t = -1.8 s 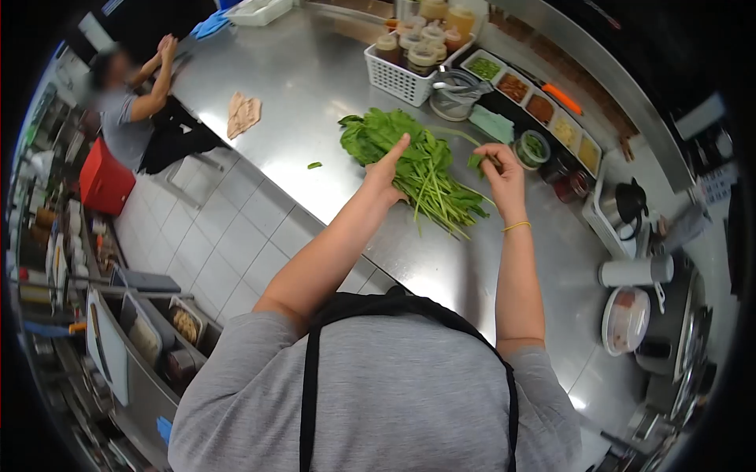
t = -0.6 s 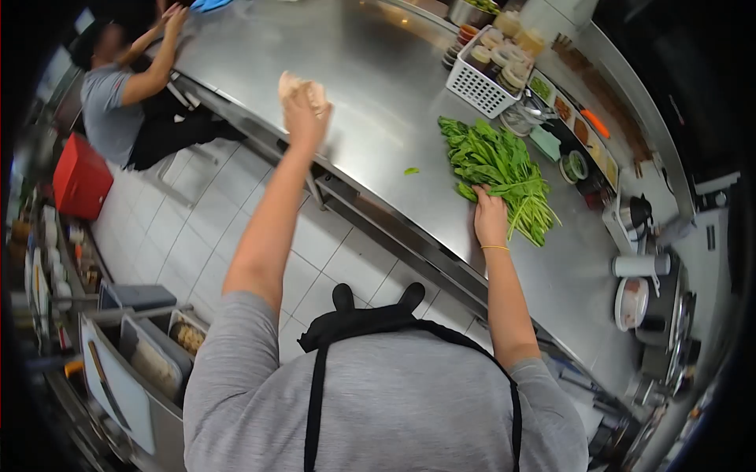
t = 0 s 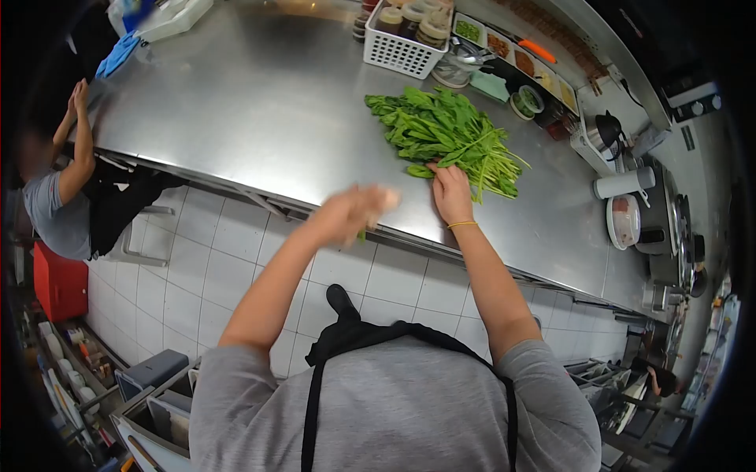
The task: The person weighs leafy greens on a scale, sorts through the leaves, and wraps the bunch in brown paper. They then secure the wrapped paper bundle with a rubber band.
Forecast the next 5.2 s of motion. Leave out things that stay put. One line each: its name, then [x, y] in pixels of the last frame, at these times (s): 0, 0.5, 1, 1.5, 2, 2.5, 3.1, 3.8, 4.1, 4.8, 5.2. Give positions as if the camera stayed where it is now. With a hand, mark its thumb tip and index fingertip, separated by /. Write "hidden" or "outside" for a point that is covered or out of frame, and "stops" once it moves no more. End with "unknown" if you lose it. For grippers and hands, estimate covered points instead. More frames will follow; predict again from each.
beige cloth: [376, 203] [324, 136] stops
brown paper bag: hidden hidden hidden hidden hidden hidden [508, 89] [479, 178] [379, 327] [364, 331] [285, 268]
small green leaf scrap: [361, 235] [340, 266] [328, 284] [320, 295] [320, 295] [320, 295] [320, 295] hidden hidden hidden hidden
left hand: [365, 211]/[381, 193] [376, 180]/[367, 128] [395, 347]/[385, 343] [413, 354]/[417, 348] [420, 350]/[424, 343] [421, 348]/[425, 340] [419, 346]/[424, 338] [416, 349]/[417, 345] [383, 374]/[354, 379] [352, 369]/[342, 361] [217, 319]/[210, 306]
right hand: [438, 180]/[431, 167] [445, 187]/[442, 175] [436, 280]/[428, 269] [502, 208]/[507, 197] [502, 161]/[510, 155] [492, 139]/[499, 135] [511, 119]/[515, 117] [484, 221]/[486, 217] [417, 332]/[414, 330] [377, 342]/[372, 324] [324, 218]/[306, 205]

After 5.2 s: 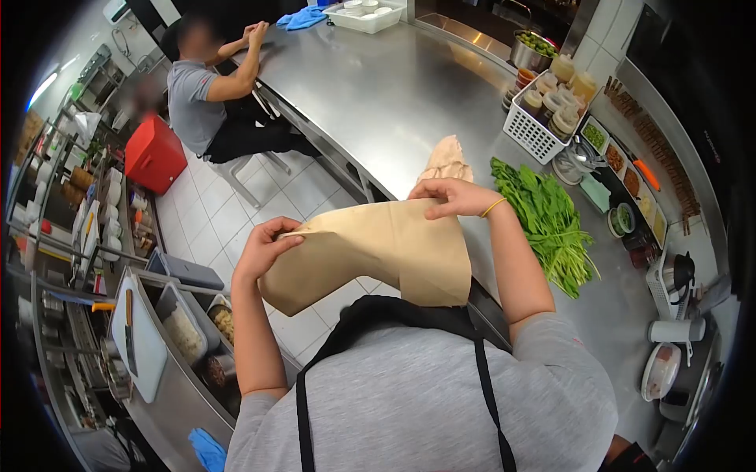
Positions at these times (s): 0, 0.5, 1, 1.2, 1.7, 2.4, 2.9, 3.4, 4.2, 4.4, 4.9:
bunch of leafy greens: [548, 222] [548, 222] [548, 222] [548, 222] [548, 222] [548, 222] [548, 222] [548, 222] [531, 228] [527, 198] [417, 62]
beige cloth: [445, 163] [445, 163] [431, 164] [417, 187] [425, 190] [403, 181] [597, 343] [575, 341] stops
brown paper bag: [369, 250] [393, 109] [416, 101] [420, 96] [421, 99] [420, 93] [419, 65] stops
left hand: [301, 240]/[302, 230] [286, 140]/[278, 113] [377, 146]/[383, 131] [381, 127]/[382, 119] [381, 129]/[383, 118] [392, 120]/[400, 118] [464, 120]/[479, 108] [591, 215]/[601, 200] [547, 247]/[565, 235] [543, 220]/[567, 207] [432, 72]/[458, 59]
right hand: [423, 218]/[414, 205] [427, 133]/[435, 133] [441, 175]/[444, 165] [484, 180]/[484, 168] [434, 195]/[438, 193] [402, 185]/[402, 173] [609, 354]/[610, 363] [559, 299]/[536, 312] [561, 251]/[559, 246] [562, 225]/[565, 219] [442, 76]/[451, 71]

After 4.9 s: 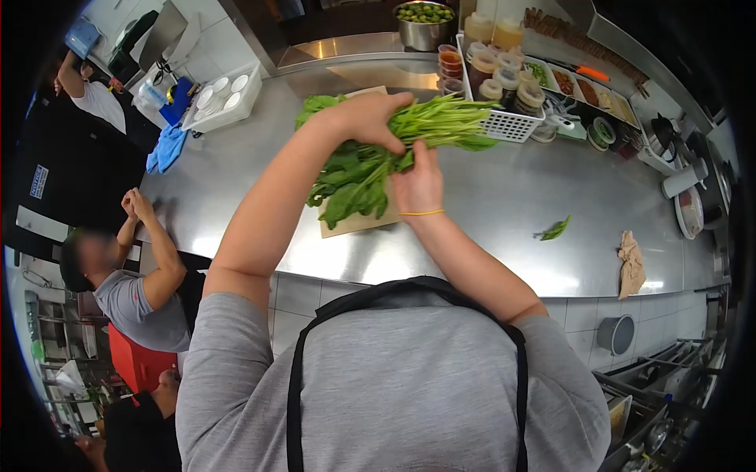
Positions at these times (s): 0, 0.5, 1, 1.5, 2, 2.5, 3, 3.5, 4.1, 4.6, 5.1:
bunch of leafy greens: [380, 151] [354, 177] [326, 168] [326, 168] [338, 167] [346, 162] [332, 158] [347, 168] [353, 160] stops
loose green leaf: [554, 229] [554, 229] [519, 216] [375, 186] hidden hidden hidden hidden hidden hidden hidden
long-stemmed green leaf: hidden hidden hidden hidden [404, 142] [412, 120] [297, 63] hidden hidden hidden hidden
left hand: [399, 148]/[411, 106] [365, 180]/[377, 150] [348, 131]/[338, 84] [344, 215]/[330, 199] [361, 204]/[356, 178] [366, 193]/[350, 142] [278, 147]/[223, 115] [378, 201]/[368, 132] [368, 181]/[375, 126] stops
right hand: [412, 143]/[413, 127] [397, 190]/[398, 186] [524, 201]/[524, 195] [382, 183]/[384, 175] [431, 150]/[424, 138] [464, 113]/[466, 110] [393, 59]/[396, 53] [415, 185]/[412, 135] [428, 170]/[431, 166] [421, 165]/[429, 164] [497, 164]/[499, 165]

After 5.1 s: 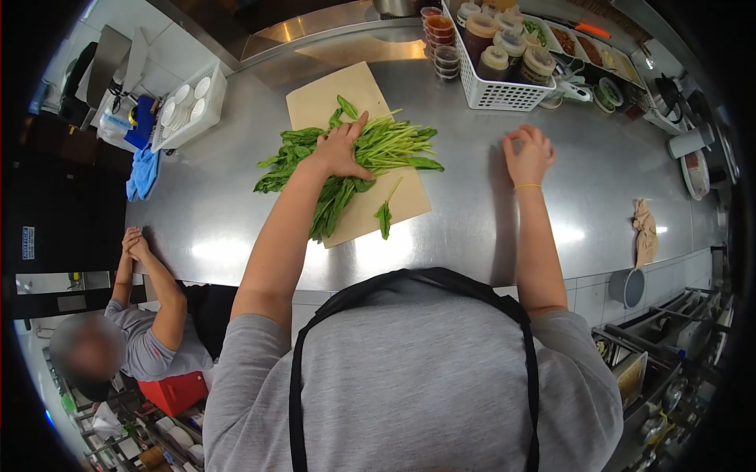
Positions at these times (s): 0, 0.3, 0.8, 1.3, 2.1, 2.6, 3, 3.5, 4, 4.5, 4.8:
loose green leaf: [428, 164] [428, 164] [433, 127] [426, 132] [390, 98] hidden hidden hidden hidden hidden hidden
left hand: [367, 181]/[366, 114] [374, 184]/[369, 105] [420, 155]/[421, 119] [327, 162]/[325, 155] [276, 170]/[288, 171] [254, 204]/[233, 199] [370, 222]/[342, 148] [352, 198]/[349, 123] [340, 185]/[342, 122] [347, 177]/[346, 133] [352, 180]/[349, 132]
right hand: [508, 142]/[511, 143] [450, 163]/[455, 150] [433, 137]/[437, 126] [436, 132]/[436, 126] [388, 85]/[391, 83] [370, 196]/[368, 187] [371, 201]/[369, 196] [386, 191]/[385, 164] [407, 176]/[403, 119] [417, 166]/[419, 115] [422, 173]/[426, 102]

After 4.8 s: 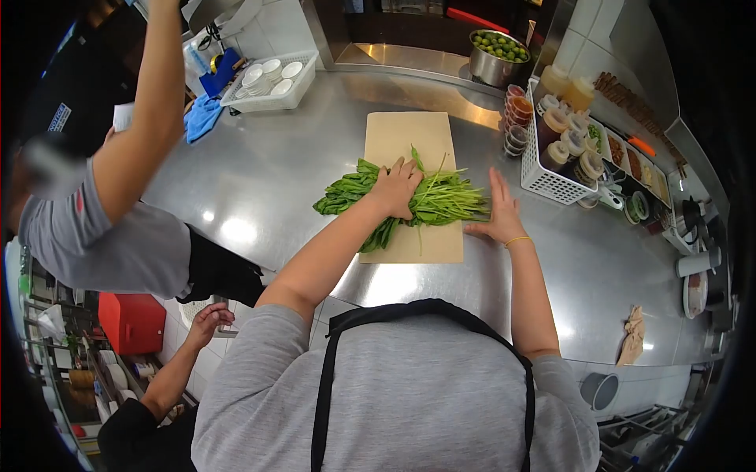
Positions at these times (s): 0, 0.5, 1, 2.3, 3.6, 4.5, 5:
bunch of leafy greens: [402, 198] [401, 206] [398, 211] [529, 234] [493, 308] stops
brown paper bag: [411, 183] [411, 183] [411, 183] [416, 191] [373, 190] [354, 218] [376, 197]
left hand: [405, 212]/[420, 170] [363, 235]/[362, 171] [341, 243]/[328, 200] [402, 258]/[403, 233] [322, 237]/[329, 218] [383, 202]/[377, 201] [427, 218]/[422, 202]
right hand: [469, 228]/[494, 170] [415, 229]/[396, 170] [419, 216]/[406, 180] [542, 269]/[559, 220] [446, 161]/[450, 161] [440, 220]/[448, 208] [402, 225]/[400, 210]

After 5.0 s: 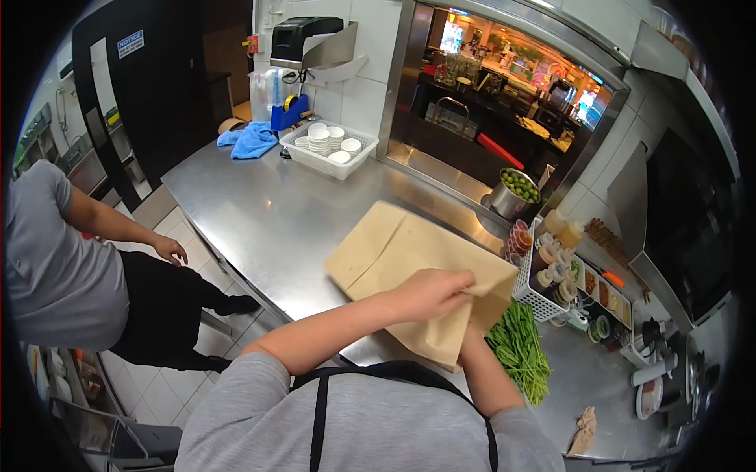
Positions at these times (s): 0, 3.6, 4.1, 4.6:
brown paper bag: [419, 277] [485, 160] [407, 272] [409, 259]
right hand: [434, 302]/[437, 291] [455, 243]/[457, 232] [417, 287]/[424, 278] [399, 318]/[405, 311]

